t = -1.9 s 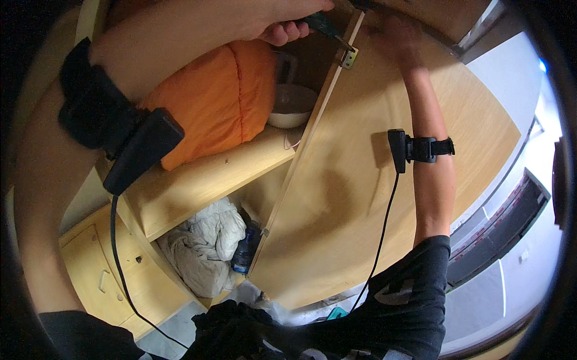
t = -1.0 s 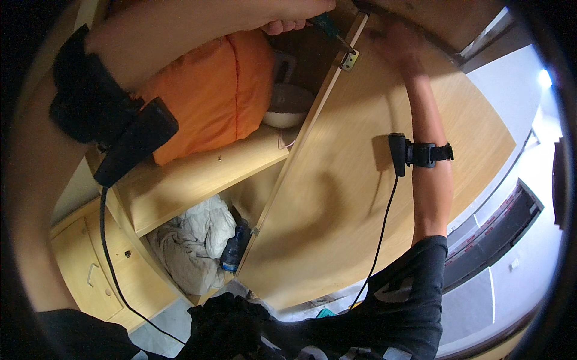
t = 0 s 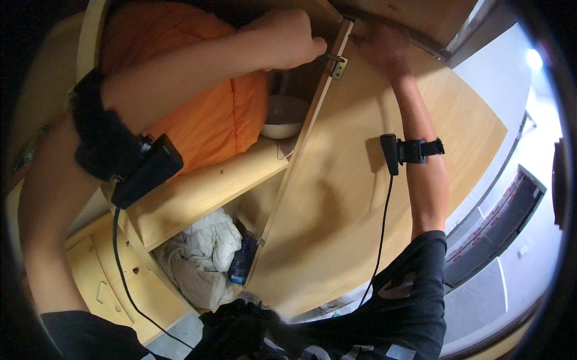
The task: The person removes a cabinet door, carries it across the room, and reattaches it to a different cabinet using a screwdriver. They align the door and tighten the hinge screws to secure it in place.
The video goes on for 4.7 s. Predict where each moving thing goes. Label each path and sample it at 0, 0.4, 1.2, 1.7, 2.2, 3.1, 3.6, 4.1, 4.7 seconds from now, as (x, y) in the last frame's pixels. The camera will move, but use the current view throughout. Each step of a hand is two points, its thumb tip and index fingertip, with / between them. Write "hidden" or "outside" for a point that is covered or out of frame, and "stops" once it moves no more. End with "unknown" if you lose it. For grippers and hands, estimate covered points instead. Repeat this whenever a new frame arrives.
green-handled screwdriver: (324, 54) (322, 58) (325, 61) (313, 53) (335, 56) (311, 50) (280, 130) (313, 98) (261, 131)
left hand: (316, 43)/(287, 48) (319, 49)/(286, 53) (320, 57)/(287, 57) (310, 36)/(289, 49) (306, 57)/(331, 53) (292, 47)/(304, 40) (297, 87)/(283, 84) (329, 65)/(300, 75) (276, 106)/(247, 87)
right hand: (355, 34)/(362, 16) (353, 24)/(371, 18) (354, 24)/(369, 19) (351, 24)/(366, 18) (355, 20)/(371, 16) (355, 25)/(371, 27) (353, 23)/(371, 27) (352, 24)/(371, 24) (351, 21)/(368, 17)

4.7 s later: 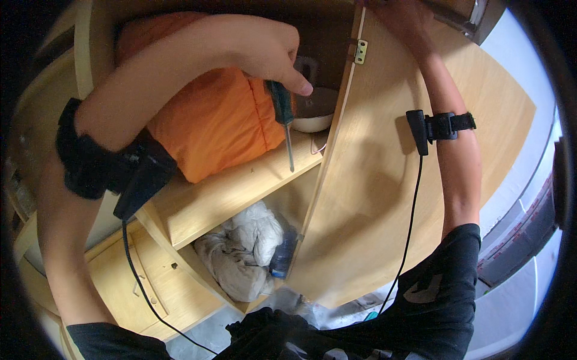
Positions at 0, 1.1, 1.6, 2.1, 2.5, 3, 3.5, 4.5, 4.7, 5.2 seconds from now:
green-handled screwdriver: (285, 117) (282, 108) (362, 108) (351, 95) (350, 107) (352, 107) (344, 109) (345, 112) (348, 112) (352, 114)
left hand: (296, 91)/(266, 76) (305, 83)/(281, 65) (356, 73)/(351, 68) (363, 58)/(359, 59) (364, 65)/(362, 62) (363, 67)/(362, 64) stops
right hand: (361, 2)/outside outside (364, 8)/(377, 1) (364, 9)/(376, 2) (368, 6)/outside (374, 8)/(374, 0) (375, 7)/(379, 0) (371, 11)/(376, 2) (372, 12)/(377, 3) (377, 12)/(382, 3)

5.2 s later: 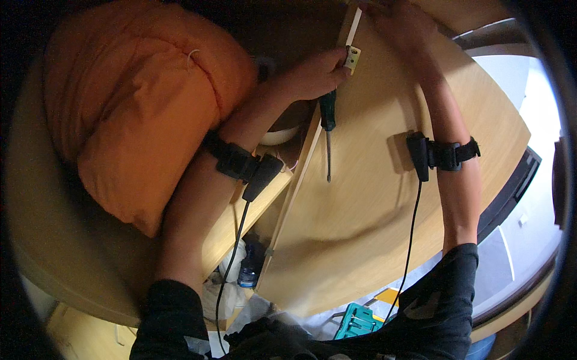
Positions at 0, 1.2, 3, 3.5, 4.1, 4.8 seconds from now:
green-handled screwdriver: (328, 123) (319, 120) hidden hidden (320, 141) (317, 115)
light wooden cabinet door: (382, 166) (385, 162) hidden hidden (375, 193) (385, 165)

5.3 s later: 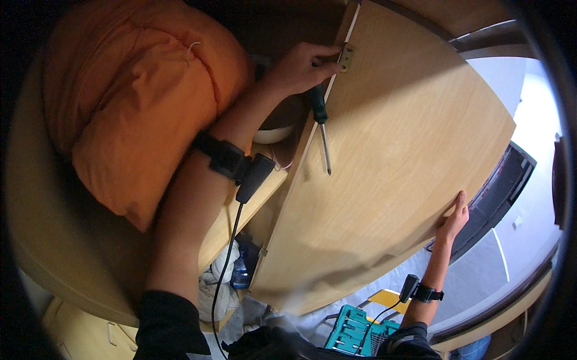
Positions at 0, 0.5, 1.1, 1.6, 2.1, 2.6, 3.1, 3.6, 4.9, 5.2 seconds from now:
light wooden cabinet door: (383, 164) (384, 163) (384, 164) (382, 164) (381, 163) (381, 164) (380, 165) (382, 164) (382, 148) (381, 149)
right hand: (463, 193)/(452, 198) (463, 193)/(453, 194) (463, 194)/(454, 194) (462, 195)/(452, 196) (463, 195)/(452, 197) (463, 196)/(453, 196) (462, 196)/(452, 195) (462, 195)/(450, 195) (455, 182)/(442, 181) (454, 183)/(443, 181)

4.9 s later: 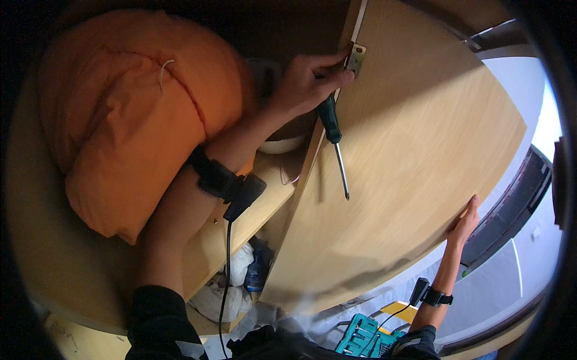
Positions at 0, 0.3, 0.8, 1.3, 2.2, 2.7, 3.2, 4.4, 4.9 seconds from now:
green-handled screwdriver: (334, 135) (334, 135) (335, 135) (329, 132) (318, 6) (325, 11) (330, 10) (410, 18) (359, 40)
light wooden cabinet door: (401, 157) (400, 158) (401, 159) (401, 158) (403, 164) (403, 166) (404, 165) (399, 171) (399, 172)
left hand: (353, 78)/(349, 59) (355, 78)/(348, 56) (355, 77)/(350, 57) (357, 82)/(351, 50) outside outside outside (406, 21)/outside outside

